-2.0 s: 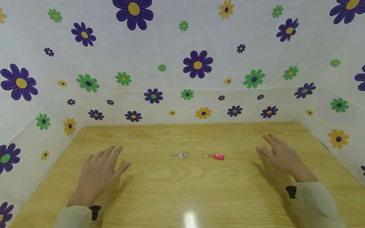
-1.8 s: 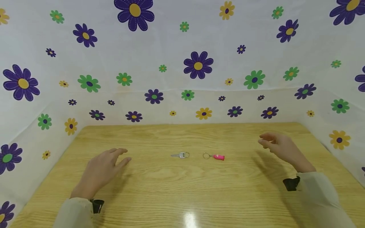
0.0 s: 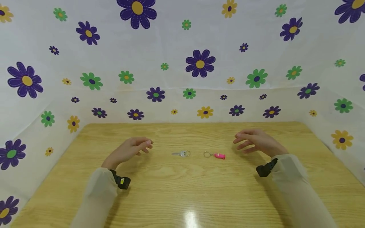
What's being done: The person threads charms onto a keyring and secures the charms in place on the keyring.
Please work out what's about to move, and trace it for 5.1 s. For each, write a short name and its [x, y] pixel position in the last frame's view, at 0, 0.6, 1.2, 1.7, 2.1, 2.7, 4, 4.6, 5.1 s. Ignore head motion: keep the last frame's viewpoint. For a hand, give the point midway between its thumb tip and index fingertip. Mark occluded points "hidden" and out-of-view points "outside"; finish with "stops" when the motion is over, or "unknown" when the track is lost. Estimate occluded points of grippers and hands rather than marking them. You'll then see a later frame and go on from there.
left hand: [154, 142] [159, 141] [167, 139] [173, 140] [178, 140] [181, 143] [184, 149] [186, 151] [187, 151]
right hand: [235, 136] [227, 137] [223, 137] [220, 139] [218, 141] [217, 144] [215, 151] stops

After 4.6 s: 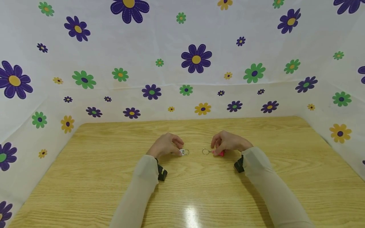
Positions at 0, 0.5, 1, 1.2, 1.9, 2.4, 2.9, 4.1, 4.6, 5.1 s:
pink charm keychain: [216, 153] [216, 152] [216, 153] [217, 152] [221, 148] [221, 147] [222, 149] [220, 150] [217, 150] [214, 150]

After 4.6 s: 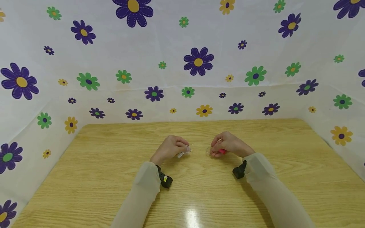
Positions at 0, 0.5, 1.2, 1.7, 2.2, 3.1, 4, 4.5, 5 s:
silver key with ring: [185, 151] [187, 152] [189, 153] [193, 153] [192, 153] [190, 152] [189, 149] [191, 150] [189, 147]
pink charm keychain: [218, 151] [216, 152] [212, 152] [211, 152] [209, 153] [208, 150] [209, 153] stops
right hand: [212, 148] [209, 148] [205, 149] [203, 149] [202, 149] [200, 144] [202, 148] stops

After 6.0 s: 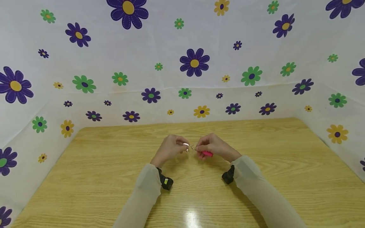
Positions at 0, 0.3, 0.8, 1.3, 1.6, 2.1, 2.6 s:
right hand: [197, 149] [197, 148] [198, 145] [201, 147] [204, 145] stops

